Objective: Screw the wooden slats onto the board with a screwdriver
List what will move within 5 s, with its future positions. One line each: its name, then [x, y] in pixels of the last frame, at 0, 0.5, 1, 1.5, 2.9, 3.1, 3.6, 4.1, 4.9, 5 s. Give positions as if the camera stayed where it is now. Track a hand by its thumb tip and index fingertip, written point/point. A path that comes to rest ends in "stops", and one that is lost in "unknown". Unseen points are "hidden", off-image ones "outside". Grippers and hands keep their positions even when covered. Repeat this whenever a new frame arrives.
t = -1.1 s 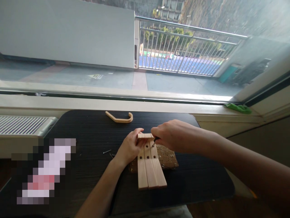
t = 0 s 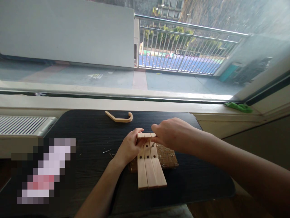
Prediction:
right hand: [152, 137]/[159, 135] [157, 134]/[160, 141] [157, 137]/[160, 142] [162, 138]/[156, 140] [157, 140]/[153, 138] [165, 139]/[153, 142] [164, 140]/[152, 143] [163, 139]/[152, 143] [157, 140]/[153, 143] [157, 140]/[153, 143]

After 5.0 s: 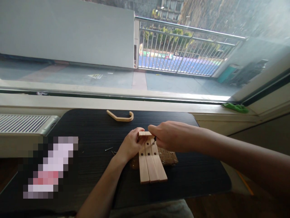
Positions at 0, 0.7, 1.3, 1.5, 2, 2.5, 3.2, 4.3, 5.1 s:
right hand: [158, 137]/[154, 140] [156, 138]/[154, 139] [154, 135]/[154, 138] [157, 140]/[156, 139] [160, 139]/[156, 146] [159, 140]/[153, 141] [155, 138]/[154, 139] [163, 138]/[160, 145] [159, 138]/[158, 138]

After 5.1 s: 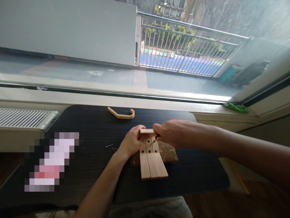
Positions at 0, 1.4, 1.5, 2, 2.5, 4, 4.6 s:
right hand: [161, 136]/[160, 135] [161, 136]/[163, 134] [159, 138]/[163, 135] [152, 135]/[164, 136] [154, 131]/[163, 136] [164, 133]/[161, 134] [159, 138]/[152, 137]

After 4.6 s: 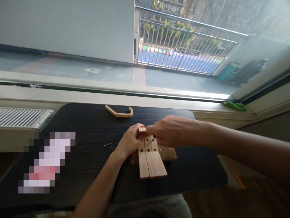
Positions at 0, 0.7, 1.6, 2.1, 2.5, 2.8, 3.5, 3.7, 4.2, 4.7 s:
black-handled screwdriver: [155, 137] [154, 137] [154, 138] [154, 137] [154, 137] [155, 136] [158, 132] [159, 131] [161, 128] [177, 138]
right hand: [157, 136]/[150, 135] [156, 135]/[155, 139] [155, 133]/[156, 135] [160, 139]/[152, 137] [159, 137]/[153, 137] [158, 135]/[154, 137] [154, 133]/[154, 134] [154, 132]/[153, 133] [161, 129]/[158, 128] [173, 125]/[172, 128]

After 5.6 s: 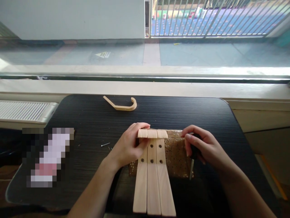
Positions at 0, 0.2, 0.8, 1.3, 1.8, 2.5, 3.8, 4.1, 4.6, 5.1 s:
black-handled screwdriver: [193, 154] [194, 153] [168, 138] [162, 136] [157, 142] [147, 139] [143, 144] [142, 144] [143, 143] [141, 150]
left hand: [149, 138]/[151, 128] [148, 137]/[151, 128] [147, 137]/[151, 129] [148, 136]/[151, 130] [147, 136]/[151, 131] [146, 135]/[146, 138] [147, 135]/[149, 135] stops
right hand: [183, 134]/[181, 138] [192, 133]/[190, 136] [174, 140]/[171, 142] [164, 137]/[159, 137] [164, 139]/[163, 148] [152, 141]/[150, 144] [147, 150]/[151, 150] [143, 150]/[151, 148] [146, 141]/[149, 142] [144, 141]/[146, 142]

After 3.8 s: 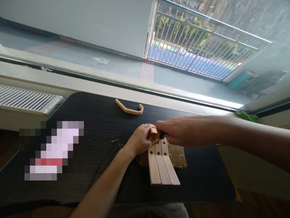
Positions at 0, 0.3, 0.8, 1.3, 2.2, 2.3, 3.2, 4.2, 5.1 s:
black-handled screwdriver: [162, 135] [162, 135] [160, 135] [160, 140] [184, 134] [185, 134] [182, 133] stops
silver screw: [115, 140] [115, 140] [115, 140] [115, 140] [115, 140] [115, 140] [116, 140] [116, 142] [151, 146]
left hand: [154, 134]/[156, 135] [154, 134]/[156, 134] [155, 134]/[156, 134] [153, 134]/[156, 134] [123, 127]/[121, 126] [115, 135]/[113, 134] [113, 142]/[114, 139] [114, 144]/[114, 143] [151, 146]/[149, 145]
right hand: [166, 138]/[167, 139] [163, 138]/[168, 138] [164, 133]/[165, 135] [163, 133]/[162, 135] [188, 134]/[186, 133] [188, 135]/[187, 133] [186, 134]/[184, 133] stops

